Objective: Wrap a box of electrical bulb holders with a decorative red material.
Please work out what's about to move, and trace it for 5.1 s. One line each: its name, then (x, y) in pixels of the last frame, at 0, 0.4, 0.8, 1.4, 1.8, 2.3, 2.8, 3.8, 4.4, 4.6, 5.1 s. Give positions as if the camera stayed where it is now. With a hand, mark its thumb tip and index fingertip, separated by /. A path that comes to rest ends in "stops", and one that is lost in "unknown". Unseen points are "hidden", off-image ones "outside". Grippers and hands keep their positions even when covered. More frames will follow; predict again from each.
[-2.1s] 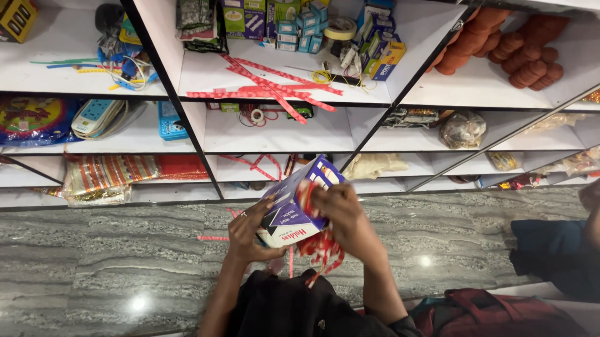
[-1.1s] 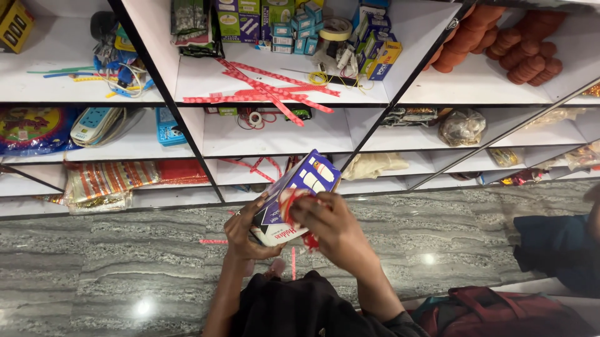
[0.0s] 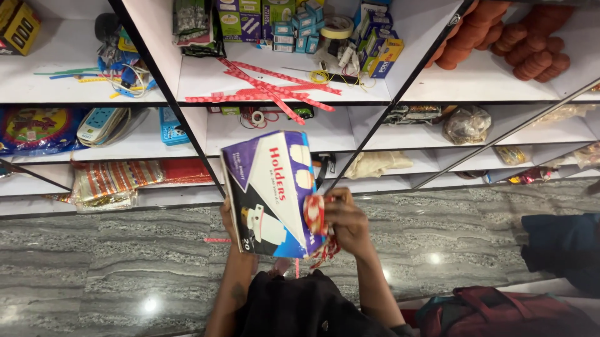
purple and white Holders box: (270, 194) (275, 181) (293, 193) (294, 190) (288, 181) (279, 173) (280, 159) (281, 170) (267, 166) (269, 165) (302, 171)
red and white patterned cloth: (318, 223) (302, 232) (327, 157) (328, 155) (321, 196) (325, 210) (289, 218) (311, 211) (324, 210) (314, 223) (316, 240)
left hand: (226, 199)/(239, 189) (239, 187)/(254, 176) (252, 189)/(270, 180) (255, 187)/(268, 180) (248, 184)/(269, 175) (243, 178)/(268, 170) (238, 180)/(262, 168) (242, 191)/(262, 175) (239, 199)/(248, 180) (250, 201)/(243, 182) (225, 202)/(260, 186)
right hand: (333, 213)/(316, 219) (330, 213)/(315, 218) (342, 176)/(331, 161) (344, 170)/(331, 152) (339, 197)/(322, 189) (343, 198)/(326, 192) (288, 221)/(285, 218) (321, 201)/(315, 194) (356, 182)/(357, 169) (334, 191)/(315, 189) (354, 188)/(350, 172)

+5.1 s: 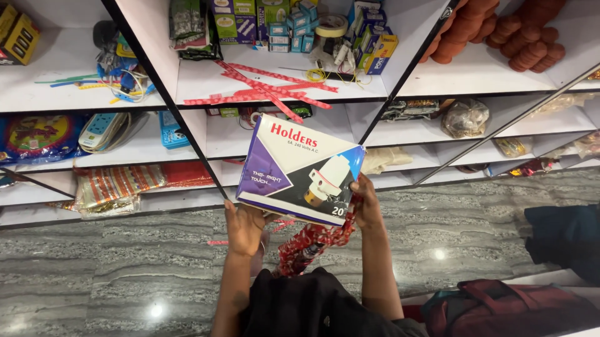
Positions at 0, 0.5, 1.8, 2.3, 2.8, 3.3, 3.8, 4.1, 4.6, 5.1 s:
purple and white Holders box: (299, 170) (302, 189) (289, 154) (292, 157) (290, 158) (292, 159) (290, 159) (282, 148) (288, 147) (283, 150)
red and white patterned cloth: (315, 239) (355, 226) (282, 220) (298, 211) (307, 215) (322, 203) (323, 197) (282, 212) (282, 215) (292, 211)
left hand: (224, 204)/(258, 187) (261, 214)/(259, 188) (251, 190)/(272, 182) (261, 191)/(277, 183) (260, 192)/(283, 182) (259, 192)/(282, 182) (260, 192)/(282, 184) (253, 184)/(275, 177) (258, 184)/(280, 177) (254, 185)/(275, 177)
right hand: (351, 186)/(347, 170) (356, 181)/(347, 166) (291, 220)/(291, 221) (305, 211)/(304, 214) (323, 186)/(319, 187) (345, 174)/(343, 165) (343, 166)/(343, 156) (296, 212)/(297, 210) (298, 210)/(293, 210) (296, 215)/(299, 215)

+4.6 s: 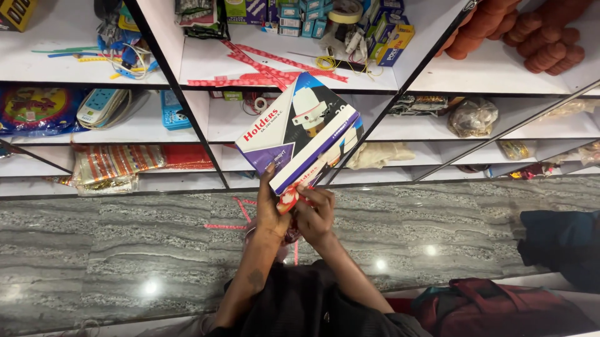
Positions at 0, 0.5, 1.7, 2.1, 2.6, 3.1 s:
purple and white Holders box: (299, 133) (294, 135) (305, 146) (299, 142) (302, 148) (327, 156)
red and white patterned cloth: (289, 202) (298, 199) (331, 181) (293, 211) (328, 205) (332, 218)
left hand: (267, 169)/(288, 163) (262, 170)/(283, 163) (276, 177)/(289, 171) (269, 175)/(289, 171) (279, 184)/(273, 170) (299, 203)/(273, 169)
right hand: (305, 198)/(300, 198) (302, 203)/(305, 203) (337, 178)/(339, 166) (300, 207)/(302, 206) (363, 171)/(347, 162) (361, 166)/(356, 161)

